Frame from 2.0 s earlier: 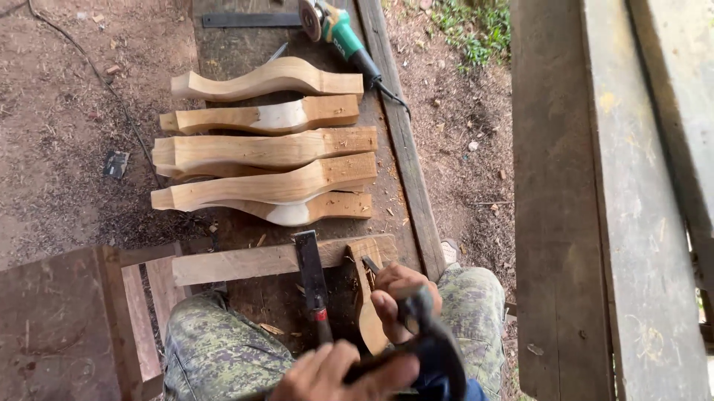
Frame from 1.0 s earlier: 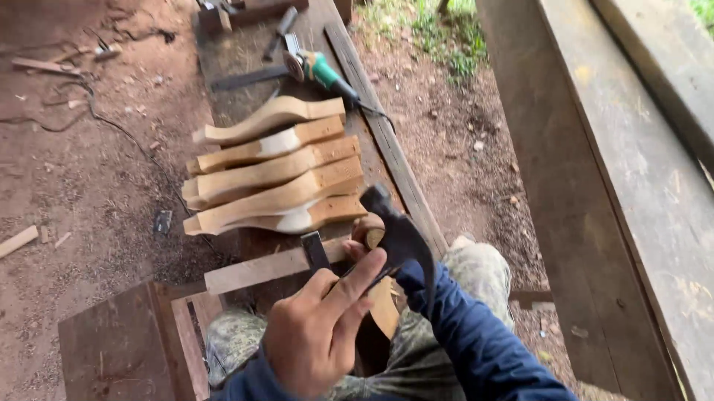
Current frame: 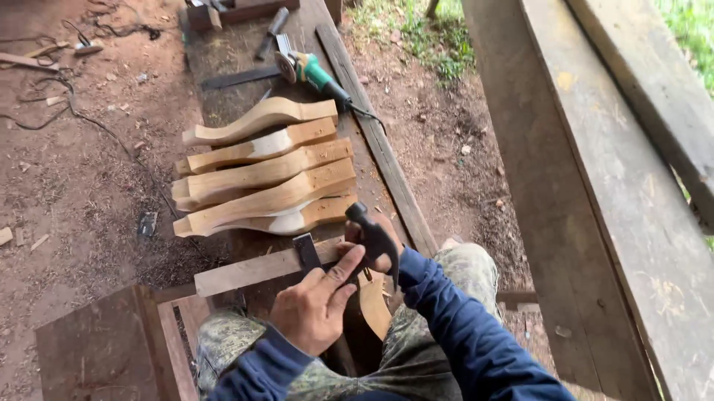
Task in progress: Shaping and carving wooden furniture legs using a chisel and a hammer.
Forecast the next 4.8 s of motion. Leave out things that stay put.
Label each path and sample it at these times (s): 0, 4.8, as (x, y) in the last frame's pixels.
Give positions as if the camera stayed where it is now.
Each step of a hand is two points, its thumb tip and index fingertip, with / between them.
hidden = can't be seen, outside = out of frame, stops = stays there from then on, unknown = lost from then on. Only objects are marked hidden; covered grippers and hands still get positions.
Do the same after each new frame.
right hand: (346, 249)/(358, 237) (398, 214)/(405, 219)

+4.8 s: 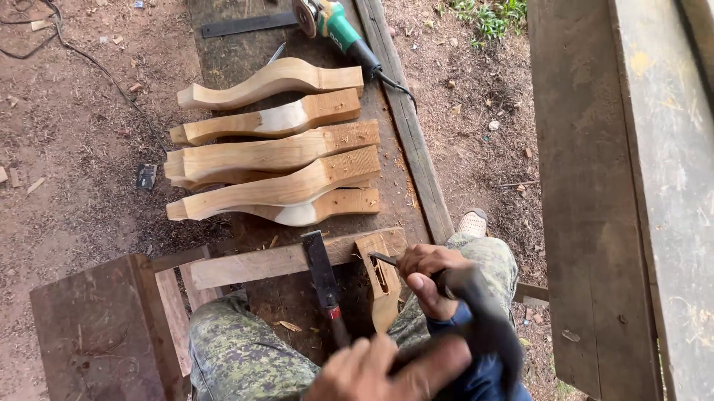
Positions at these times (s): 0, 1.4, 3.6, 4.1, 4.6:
claw hammer with dark wooden handle: hidden (381, 333) hidden hidden (312, 351)
narrow chisel with round wooden handle: (418, 274) hidden (436, 287) (398, 281) (406, 281)
right hand: (413, 278)/(421, 275) (354, 271)/(365, 269) (412, 287)/(420, 284) (359, 304)/(379, 298) (380, 290)/(394, 289)

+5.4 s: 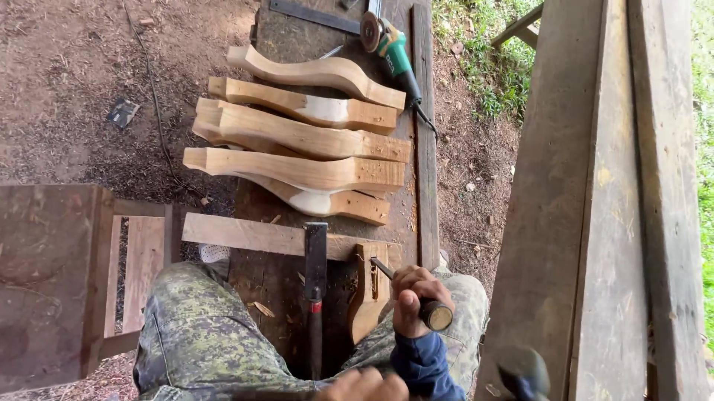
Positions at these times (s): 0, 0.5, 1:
claw hammer with dark wooden handle: (515, 381) (424, 318) (436, 317)
left hand: (403, 380)/(428, 341) (403, 359)/(427, 320) (421, 368)/(435, 327)
right hand: (406, 298)/(408, 293) (407, 282)/(408, 283) (403, 275)/(408, 282)

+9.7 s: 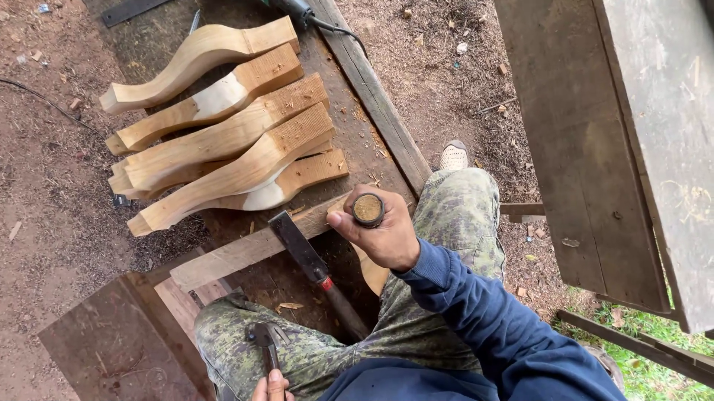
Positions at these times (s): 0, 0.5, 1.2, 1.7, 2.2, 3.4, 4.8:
claw hammer with dark wooden handle: hidden hidden (276, 353) (344, 254) (347, 278) (319, 289) (289, 339)
narrow chisel with round wooden handle: (367, 212) (365, 214) (357, 206) hidden hidden (355, 217) (339, 198)
right hand: (331, 219)/(348, 223) (331, 221)/(347, 226) (325, 216)/(342, 218) (332, 228)/(340, 223) (342, 241)/(345, 231) (338, 238)/(343, 223) (306, 202)/(320, 203)

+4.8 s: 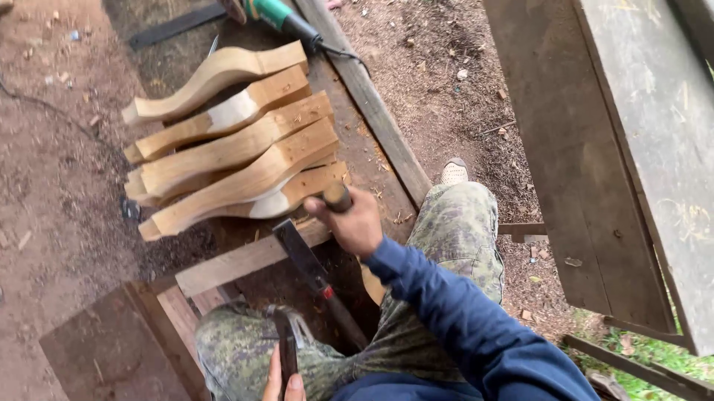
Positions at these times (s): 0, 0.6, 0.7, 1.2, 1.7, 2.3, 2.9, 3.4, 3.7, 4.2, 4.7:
claw hammer with dark wooden handle: (287, 348) (301, 346) (295, 330) (298, 337) (276, 304) (294, 246) (336, 260) (330, 281) (348, 294) (288, 315) (285, 380)
narrow chisel with round wooden handle: (338, 202) (374, 214) (368, 210) (360, 212) (348, 206) (346, 218) (353, 227) (360, 235) (351, 228) (334, 216) (340, 240)
left hand: (292, 367)/(279, 346) (305, 367)/(298, 344) (299, 359)/(288, 335) (306, 364)/(292, 341) (282, 338)/(262, 300) (290, 293)/(266, 241) (322, 309)/(314, 252) (323, 330)/(310, 281) (334, 351)/(320, 288) (292, 354)/(273, 321) (293, 383)/(275, 356)
right hand: (308, 204)/(321, 206) (348, 221)/(361, 220) (332, 231)/(354, 229) (327, 227)/(348, 228) (319, 226)/(343, 229) (329, 238)/(333, 235) (348, 252)/(346, 242) (349, 241)/(345, 232) (339, 269)/(348, 265) (296, 209)/(309, 204) (307, 251)/(326, 245)

